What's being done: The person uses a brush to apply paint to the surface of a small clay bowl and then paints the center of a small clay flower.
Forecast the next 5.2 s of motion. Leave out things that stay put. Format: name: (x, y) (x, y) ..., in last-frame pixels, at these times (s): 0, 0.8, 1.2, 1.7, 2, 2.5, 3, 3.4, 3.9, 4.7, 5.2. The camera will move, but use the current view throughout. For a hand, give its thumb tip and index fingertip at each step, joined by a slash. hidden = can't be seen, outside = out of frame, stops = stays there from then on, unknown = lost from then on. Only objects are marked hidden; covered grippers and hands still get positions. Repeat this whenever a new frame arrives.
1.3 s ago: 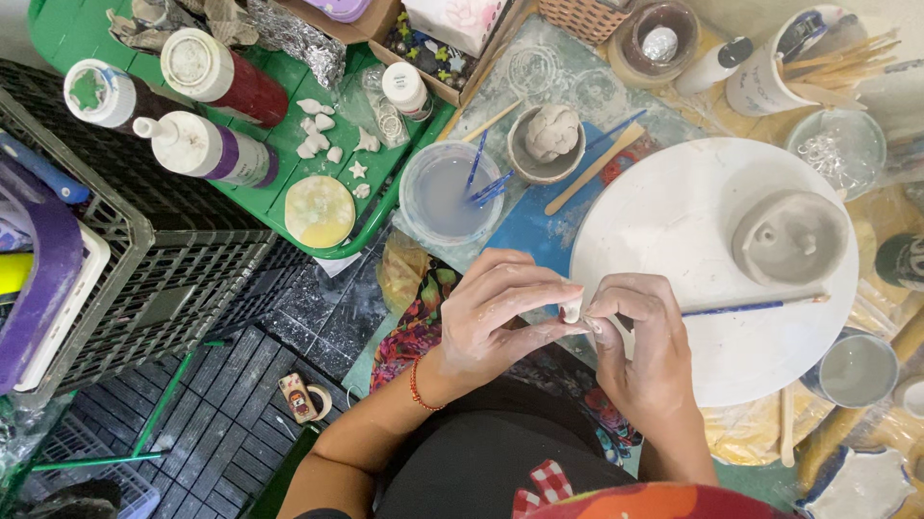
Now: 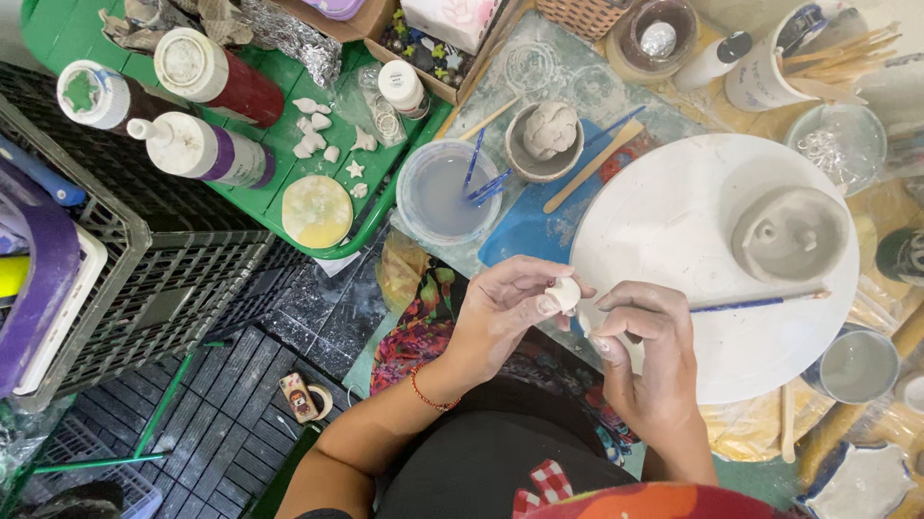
small white clay flower: (564, 294) (545, 252) (547, 248) (589, 266) (654, 273) (663, 267) (569, 274) (383, 147) (411, 95) (455, 274) (507, 321)
left hand: (551, 301)/(566, 274) (534, 265)/(546, 234) (536, 260)/(549, 230) (582, 282)/(591, 245) (644, 289)/(658, 253) (655, 284)/(668, 249) (562, 292)/(570, 252) (388, 179)/(370, 128) (411, 116)/(408, 78) (443, 291)/(451, 258) (497, 330)/(501, 305)
right hand: (599, 326)/(610, 320) (580, 188)/(581, 170) (592, 254)/(596, 239) (651, 281)/(651, 266) (679, 308)/(692, 300) (681, 309)/(731, 315) (612, 285)/(674, 283) (542, 132)/(545, 114) (457, 82)/(443, 61) (486, 298)/(496, 258) (525, 334)/(529, 313)

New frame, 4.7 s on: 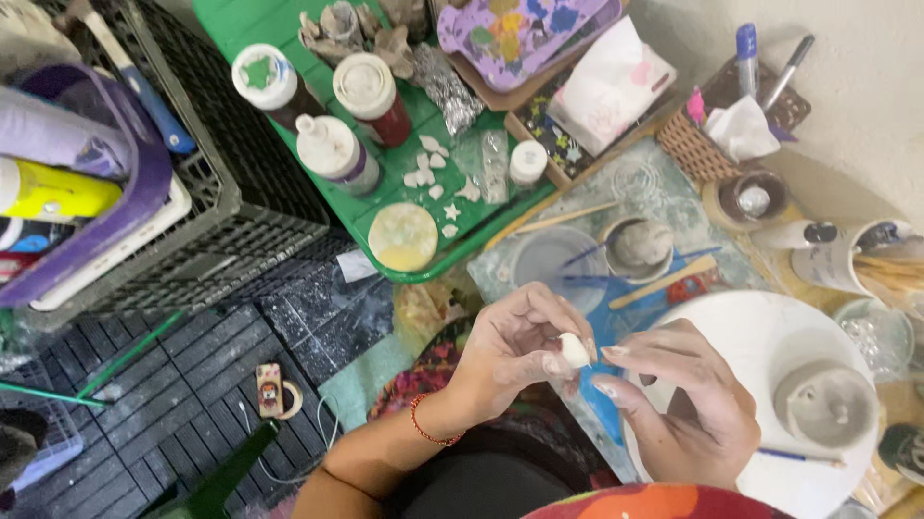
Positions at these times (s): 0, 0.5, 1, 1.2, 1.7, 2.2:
small white clay flower: (573, 350) (606, 407) (618, 420) (622, 425) (637, 413) (641, 413)
tiny dark red decoration: hidden (602, 391) (615, 404) (618, 407) (633, 406) (644, 405)
left hand: (562, 363)/(567, 333) (594, 412)/(593, 387) (602, 421)/(608, 404) (604, 409)/(614, 405) (612, 413)/(613, 395) (619, 428)/(630, 399)
right hand: (592, 381)/(626, 353) (618, 424)/(647, 412) (637, 432)/(665, 436) (640, 436)/(671, 426) (637, 428)/(675, 416) (655, 423)/(681, 410)

